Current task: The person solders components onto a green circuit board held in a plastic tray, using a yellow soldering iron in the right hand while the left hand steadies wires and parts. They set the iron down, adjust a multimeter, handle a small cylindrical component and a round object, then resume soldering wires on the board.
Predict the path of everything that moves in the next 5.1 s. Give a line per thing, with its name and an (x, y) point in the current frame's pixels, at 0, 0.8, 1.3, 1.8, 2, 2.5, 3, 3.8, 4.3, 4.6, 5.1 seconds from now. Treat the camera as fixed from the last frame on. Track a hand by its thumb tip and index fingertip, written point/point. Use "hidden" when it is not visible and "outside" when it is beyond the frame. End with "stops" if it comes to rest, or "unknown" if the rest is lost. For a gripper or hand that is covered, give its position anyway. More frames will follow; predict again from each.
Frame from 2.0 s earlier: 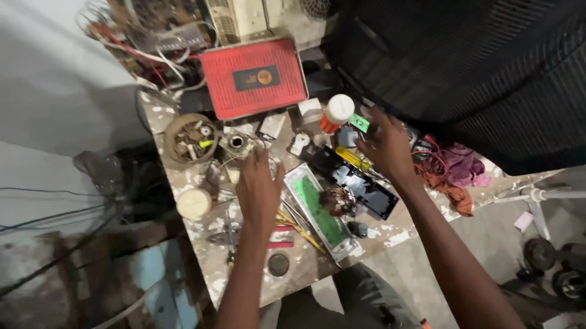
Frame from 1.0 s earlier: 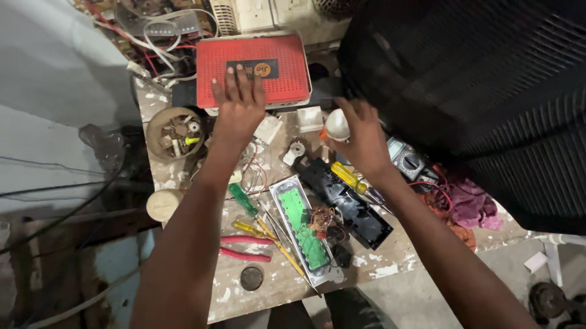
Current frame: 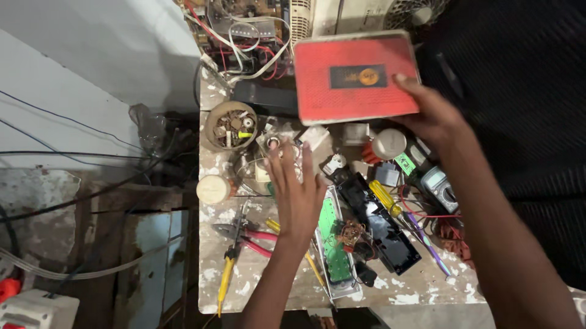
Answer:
red Jio router: (357, 78) (352, 52) (325, 86) (330, 86) (325, 87) (318, 87) stops
left hand: (317, 175)/(305, 144) (285, 170)/(268, 146) (294, 174)/(278, 152) (302, 174)/(279, 155) (302, 175)/(284, 154) (291, 180)/(278, 160) (278, 182)/(266, 157) (334, 229)/(332, 206) (300, 258)/(294, 243) (289, 291)/(277, 281) (287, 283)/(264, 269)
right hand: (398, 75)/(386, 79) (398, 52)/(386, 57) (356, 81)/(349, 89) (353, 84)/(373, 85) (345, 80)/(367, 68) (269, 124)/(270, 108) (297, 165)/(294, 143) (369, 223)/(372, 209) (410, 215)/(414, 202) (371, 257)/(373, 245) (315, 319)/(312, 309)

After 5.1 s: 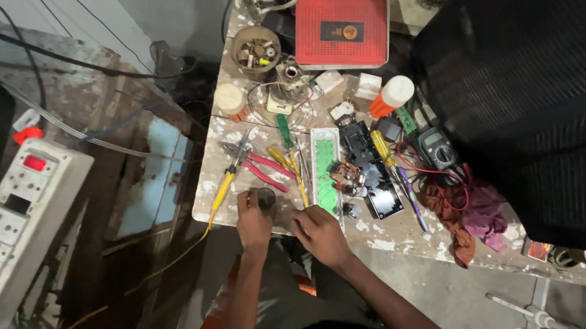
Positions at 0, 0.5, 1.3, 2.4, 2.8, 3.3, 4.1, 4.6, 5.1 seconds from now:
yellow soldering iron: (228, 177) (228, 177) (235, 168) (237, 178) (230, 183) (241, 185) (243, 182) (246, 165) (226, 149)
left hand: (274, 206)/(256, 189) (265, 209)/(253, 188) (232, 188)/(224, 182) (227, 204)/(224, 197) (223, 214)/(216, 208) (238, 220)/(228, 214) (237, 228)/(224, 223) outside outside
right hand: (296, 225)/(295, 214) (273, 206)/(272, 183) (251, 207)/(246, 189) (251, 205)/(228, 191) (243, 209)/(220, 197) (256, 207)/(234, 199) (258, 200)/(239, 192) (253, 188)/(236, 181) (235, 170)/(218, 163)

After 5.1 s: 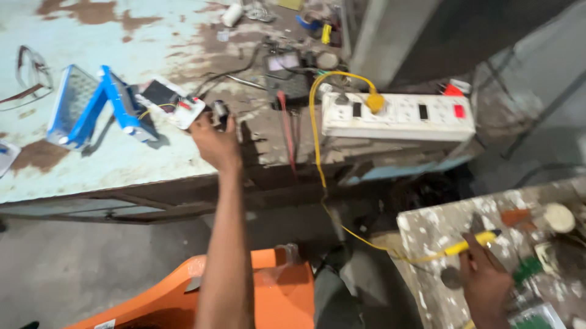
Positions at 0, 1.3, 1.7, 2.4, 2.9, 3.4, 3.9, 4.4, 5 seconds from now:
yellow soldering iron: (483, 239) (524, 275) outside (464, 314) (452, 301) (445, 296) (451, 296) (445, 317) outside
small blue solder wire spool: (220, 113) (471, 257) (449, 269) (429, 258) (442, 259) (439, 265) (434, 265) (424, 266) (435, 265)
left hand: (231, 119)/(210, 116) (466, 272)/(460, 253) (440, 271)/(445, 259) (416, 264)/(422, 250) (428, 268)/(436, 253) (422, 271)/(437, 261) (424, 269)/(437, 260) (420, 270)/(438, 267) (421, 282)/(438, 273)
right hand: (465, 254)/(467, 237) (493, 288)/(506, 268) outside/(518, 327) (432, 323)/(452, 307) (425, 305)/(440, 293) (416, 298)/(432, 289) (421, 294)/(438, 288) (418, 312)/(429, 308) outside

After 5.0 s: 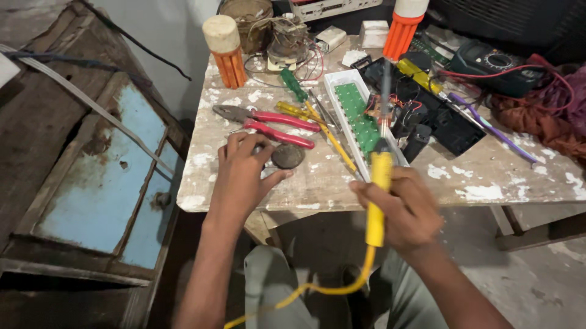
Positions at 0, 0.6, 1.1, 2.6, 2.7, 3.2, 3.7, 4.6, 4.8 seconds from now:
yellow soldering iron: (382, 164) (524, 158) (502, 170) (421, 153) (418, 153) (404, 161) (375, 175) (352, 137) (352, 132)
small blue solder wire spool: (259, 151) (256, 156) (256, 157) (256, 146) (260, 145) (265, 144) (240, 141) (231, 141) (231, 141)
left hand: (285, 177)/(273, 151) (266, 177)/(260, 153) (262, 177)/(253, 135) (262, 165)/(269, 136) (261, 168)/(276, 148) (260, 169)/(278, 155) (252, 157)/(257, 147) (246, 154)/(251, 144) (245, 154)/(249, 144)
right hand: (354, 187)/(366, 182) (509, 174)/(521, 168) (485, 185)/(495, 178) (424, 166)/(425, 155) (420, 167)/(421, 158) (406, 177)/(409, 165) (390, 187)/(379, 177) (357, 134)/(350, 131) (360, 123)/(357, 123)

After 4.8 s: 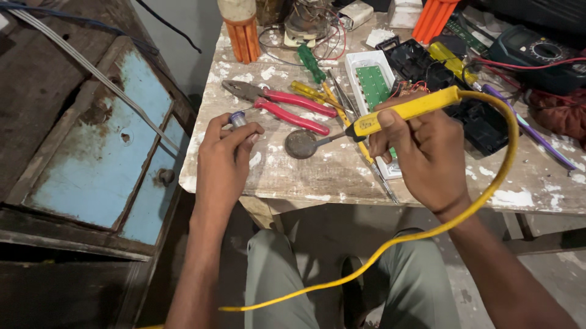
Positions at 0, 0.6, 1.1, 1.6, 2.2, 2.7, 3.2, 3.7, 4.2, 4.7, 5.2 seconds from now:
yellow soldering iron: (374, 123) (384, 127) (416, 128) outside outside outside outside outside outside outside outside
small blue solder wire spool: (238, 122) (240, 122) (239, 118) (341, 123) (453, 136) (443, 117) (374, 111) (373, 147) (356, 161) (357, 164) (358, 167)
left hand: (252, 138)/(258, 127) (255, 138)/(259, 128) (254, 134)/(258, 117) (348, 145)/(323, 92) (447, 156)/(437, 99) (438, 141)/(444, 114) (376, 128)/(372, 110) (372, 163)/(366, 133) (362, 173)/(356, 141) (406, 146)/(427, 139) (421, 126)/(436, 121)
right hand: (384, 114)/(379, 113) (398, 119)/(393, 120) (434, 127)/(428, 122) outside outside outside outside outside outside outside outside

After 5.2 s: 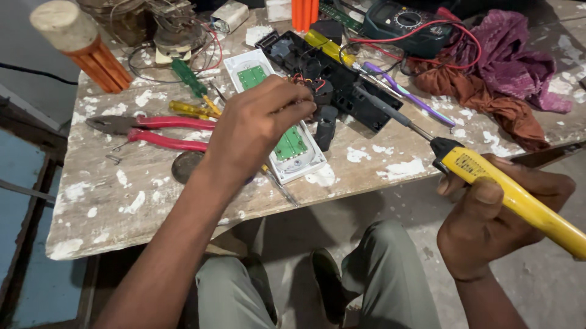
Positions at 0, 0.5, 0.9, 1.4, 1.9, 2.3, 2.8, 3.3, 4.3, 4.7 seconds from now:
yellow soldering iron: (471, 166) (473, 168) (466, 172) (441, 180) (438, 179) (439, 178) (439, 176) (448, 177) (439, 175) (441, 175)
left hand: (297, 116)/(307, 108) (309, 120)/(317, 116) (308, 127)/(316, 119) (307, 126)/(316, 118) (303, 124)/(315, 115) (304, 125)/(316, 115) (308, 122)/(317, 114) (301, 123)/(316, 114) stops
right hand: (482, 188)/(493, 171) (483, 189)/(495, 173) (478, 189)/(490, 176) (457, 196)/(474, 183) (453, 196)/(472, 183) (454, 193)/(470, 183) (455, 192)/(469, 180) (462, 192)/(480, 181) (456, 187)/(460, 177) (458, 190)/(467, 178)

